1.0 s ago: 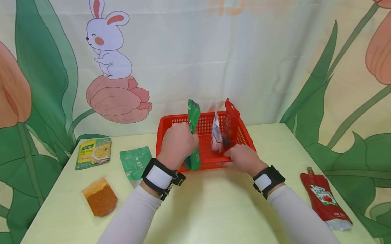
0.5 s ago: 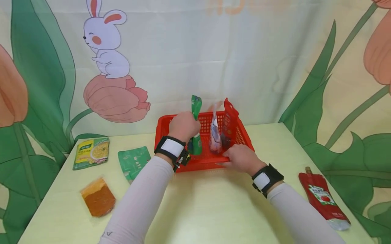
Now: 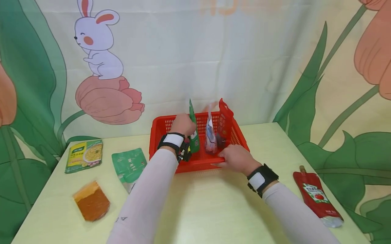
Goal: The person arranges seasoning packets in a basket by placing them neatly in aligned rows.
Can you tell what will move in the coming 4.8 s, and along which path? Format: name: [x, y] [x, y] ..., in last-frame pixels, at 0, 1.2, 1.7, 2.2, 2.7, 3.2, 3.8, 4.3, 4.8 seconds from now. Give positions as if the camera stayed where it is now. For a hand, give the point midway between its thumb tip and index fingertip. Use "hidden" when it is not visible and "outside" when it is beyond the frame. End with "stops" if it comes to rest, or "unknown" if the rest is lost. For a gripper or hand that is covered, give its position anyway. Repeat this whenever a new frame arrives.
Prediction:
dark green seasoning pouch: [194, 131] [201, 128] [200, 135] stops
teal green salt pouch: [129, 168] [129, 168] [129, 168] [129, 168] [129, 168] [134, 167] [136, 165] [129, 153] [135, 146]
left hand: [189, 127] [201, 139] [184, 129] [140, 151] [130, 166] [133, 168] [137, 164] [135, 155] [144, 150]

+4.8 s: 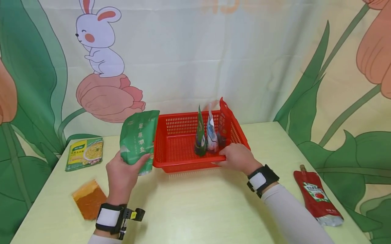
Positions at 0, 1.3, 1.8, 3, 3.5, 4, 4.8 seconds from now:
teal green salt pouch: [139, 141] [189, 160] [188, 165] [195, 154] [189, 154] [183, 156] [183, 148]
left hand: [144, 148] [189, 166] [190, 172] [196, 157] [195, 156] [187, 155] [179, 143]
right hand: [211, 159] [184, 155] [180, 162] [184, 154] unknown

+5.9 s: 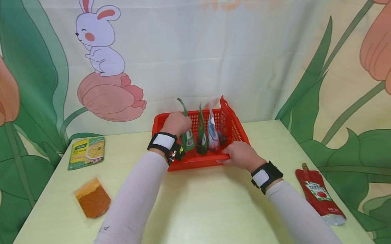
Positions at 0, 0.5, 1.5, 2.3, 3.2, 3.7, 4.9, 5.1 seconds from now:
left hand: [184, 124] [186, 129] [189, 137] [191, 138] [171, 145] [180, 160] stops
right hand: [215, 158] [215, 158] [215, 158] [214, 158] [215, 158] [214, 158] [259, 163] [285, 179]

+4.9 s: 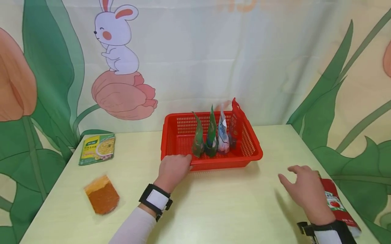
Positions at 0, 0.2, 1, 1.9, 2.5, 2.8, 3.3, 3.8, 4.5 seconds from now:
red Heinz ketchup pouch: [336, 204] [336, 204] [333, 200] [318, 184] [277, 185] [256, 194] [243, 197] [232, 205] [226, 202]
left hand: [186, 161] [187, 161] [187, 162] [198, 160] [233, 168] [230, 167] [224, 165] [224, 174] [217, 169]
right hand: [270, 168] [296, 186] [308, 199] [287, 181] [244, 177] [229, 184] [221, 184] [212, 194] [204, 195]

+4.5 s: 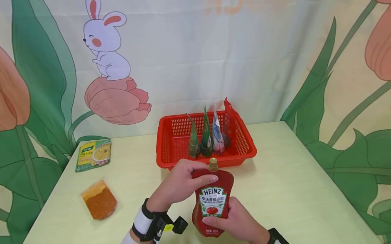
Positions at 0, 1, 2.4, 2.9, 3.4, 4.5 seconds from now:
red Heinz ketchup pouch: [213, 200] [207, 156] [187, 158] [180, 134] [182, 137] [180, 139]
left hand: [211, 168] [202, 149] [182, 139] [177, 121] [179, 125] [151, 118]
right hand: [200, 195] [199, 180] [219, 160] stops

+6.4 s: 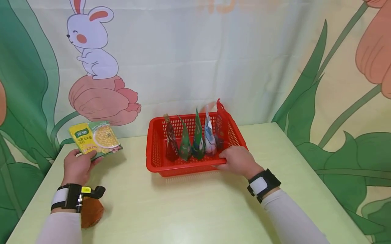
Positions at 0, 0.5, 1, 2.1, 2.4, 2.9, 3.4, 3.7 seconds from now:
yellow-green corn soup packet: [96, 140] [121, 126] [180, 143] [200, 161] [199, 152] [192, 145] [176, 141] [164, 137]
left hand: [101, 146] [125, 135] [171, 151] [186, 164] [182, 150] [194, 156] [178, 149] [167, 147]
right hand: [212, 161] [212, 161] [211, 160] [196, 169] [193, 166] [189, 176] [192, 170] [207, 163]

